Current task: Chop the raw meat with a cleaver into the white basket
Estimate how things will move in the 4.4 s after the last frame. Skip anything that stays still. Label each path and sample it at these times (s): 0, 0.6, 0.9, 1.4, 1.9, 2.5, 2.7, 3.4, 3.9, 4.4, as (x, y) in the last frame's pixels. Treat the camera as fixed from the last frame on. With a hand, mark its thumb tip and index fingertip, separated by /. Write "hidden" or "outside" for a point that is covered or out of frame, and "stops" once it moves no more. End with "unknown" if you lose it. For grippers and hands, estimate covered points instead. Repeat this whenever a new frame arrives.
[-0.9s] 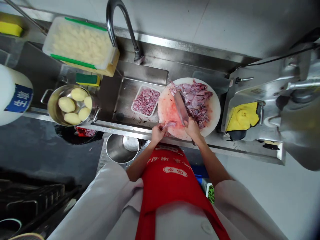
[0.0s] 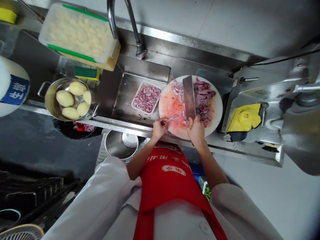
steel cleaver: (189, 97) (168, 107) (191, 106) (218, 127) (210, 127) (203, 130) (191, 127) (193, 125) (199, 123) (195, 99)
small strip of raw meat: (169, 120) (165, 123) (175, 118) (176, 111) (164, 89) hidden hidden hidden hidden hidden
large piece of raw meat: hidden hidden hidden hidden hidden (185, 97) (178, 99) (165, 107) (181, 117) (180, 119)
left hand: (171, 121)/(169, 121) (166, 122)/(165, 122) (178, 119)/(177, 114) (179, 117)/(179, 117) (168, 90)/(169, 89) (190, 98)/(188, 98) (184, 103)/(177, 102) (165, 109)/(164, 103) (185, 124)/(186, 113) (181, 122)/(182, 121)
right hand: (189, 120)/(192, 118) (174, 122)/(176, 121) (192, 125)/(193, 123) (213, 143)/(212, 143) (206, 143)/(206, 145) (202, 147)/(200, 147) (195, 143)/(194, 142) (198, 141)/(196, 140) (203, 139)/(202, 138) (193, 121)/(193, 120)

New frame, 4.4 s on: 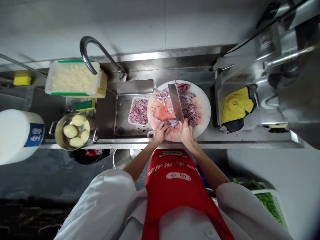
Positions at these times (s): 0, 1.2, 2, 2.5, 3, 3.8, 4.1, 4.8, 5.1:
steel cleaver: (175, 102) (173, 110) (170, 110) (166, 108) (169, 106) (168, 109) (167, 109) (163, 110) (163, 109)
large piece of raw meat: (169, 123) (170, 123) (170, 123) (166, 126) (165, 129) (165, 130) (164, 129) (162, 130) (160, 131)
left hand: (170, 127)/(172, 125) (168, 125)/(171, 121) (167, 124)/(166, 122) (165, 130)/(167, 127) (158, 132)/(158, 131) (162, 133)/(161, 128) (159, 135)/(158, 129) (158, 134)/(157, 130) (154, 135)/(153, 133)
right hand: (179, 122)/(181, 121) (179, 126)/(180, 124) (178, 126)/(180, 123) (174, 126)/(176, 123) (175, 121)/(178, 119) (172, 124)/(175, 123) (172, 124)/(175, 123) (167, 126)/(171, 125) (167, 125)/(171, 124)

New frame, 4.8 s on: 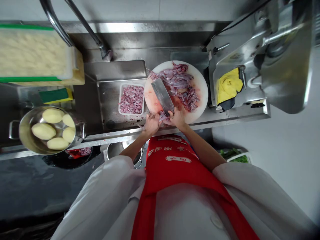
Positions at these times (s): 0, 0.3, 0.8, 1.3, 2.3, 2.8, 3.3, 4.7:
steel cleaver: (162, 95) (163, 94) (167, 92) (177, 86) (183, 103) (160, 100) (173, 106) (140, 88)
large piece of raw meat: (164, 117) (162, 117) (164, 116) (123, 124) (151, 118) (149, 120) (125, 110) (155, 114)
left hand: (161, 121)/(159, 118) (157, 122)/(155, 121) (157, 123)/(157, 122) (127, 125)/(125, 126) (150, 122)/(144, 124) (149, 122)/(143, 125) (132, 104)/(127, 109) (150, 117)/(153, 115)
right hand: (169, 111)/(172, 110) (169, 111)/(173, 110) (173, 108)/(175, 107) (181, 103)/(184, 101) (190, 118)/(190, 116) (169, 113)/(169, 111) (181, 118)/(182, 117) (155, 105)/(157, 104)

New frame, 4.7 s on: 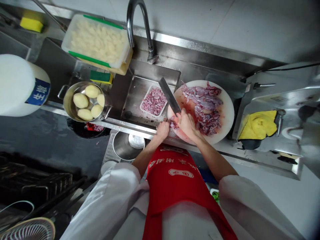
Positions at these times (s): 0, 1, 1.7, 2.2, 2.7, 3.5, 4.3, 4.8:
steel cleaver: (170, 96) (191, 114) (189, 116) (204, 125) (191, 112) (199, 97) (192, 118) (186, 113)
large piece of raw meat: (173, 123) (174, 126) (169, 124) (176, 119) (177, 123) (183, 121) (183, 122) (180, 123)
left hand: (167, 124)/(170, 122) (168, 128)/(171, 123) (170, 124)/(171, 121) (176, 121)/(171, 117) (173, 132)/(173, 123) (180, 126)/(181, 123) (182, 124)/(184, 122) (180, 123)/(180, 123)
right hand: (177, 115)/(178, 115) (192, 129)/(193, 127) (191, 133)/(192, 131) (207, 141)/(209, 139) (192, 130)/(193, 128) (197, 122)/(199, 120) (197, 135)/(198, 134) (190, 130)/(191, 129)

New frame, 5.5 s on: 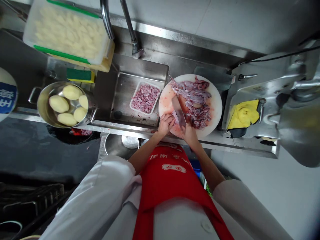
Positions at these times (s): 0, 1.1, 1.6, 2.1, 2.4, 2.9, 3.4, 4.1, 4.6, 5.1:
steel cleaver: (179, 111) (172, 104) (174, 105) (191, 128) (205, 132) (188, 117) (183, 104) (189, 113) (179, 105) (176, 106)
large piece of raw meat: (173, 119) (170, 120) (166, 122) (181, 117) (181, 117) (173, 122) (170, 125) (175, 122) (170, 123) (154, 123)
left hand: (175, 120)/(176, 118) (170, 121)/(170, 119) (160, 120)/(162, 121) (186, 88)/(184, 87) (174, 123)/(177, 118) (169, 125)/(168, 124) (167, 129)/(168, 126) (174, 124)/(175, 123) (170, 124)/(172, 124) (158, 120)/(155, 120)
right hand: (183, 129)/(184, 127) (177, 121)/(178, 121) (178, 123)/(179, 121) (195, 145)/(195, 144) (204, 148)/(204, 148) (192, 134)/(192, 132) (187, 124)/(188, 121) (194, 128)/(194, 126) (185, 122)/(185, 121) (181, 124)/(182, 122)

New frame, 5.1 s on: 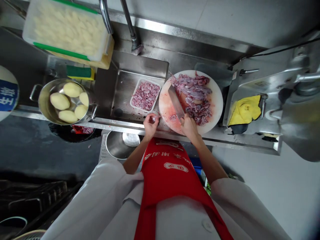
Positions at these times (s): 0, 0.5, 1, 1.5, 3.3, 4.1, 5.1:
steel cleaver: (176, 102) (182, 105) (164, 96) (223, 119) (219, 128) (187, 119) (184, 114)
large piece of raw meat: (154, 119) (165, 113) (165, 114) (183, 114) hidden hidden hidden
pale pink piece of raw meat: hidden hidden hidden hidden hidden (170, 105) (172, 113)
left hand: (158, 116)/(155, 116) (168, 115)/(169, 112) (164, 113)/(166, 112) (186, 118)/(188, 114) unknown
right hand: (181, 120)/(182, 118) (187, 120)/(188, 118) (171, 113)/(172, 113) (213, 135)/(214, 135) (212, 141)/(211, 143) (193, 133)/(193, 133) (191, 129)/(192, 129)

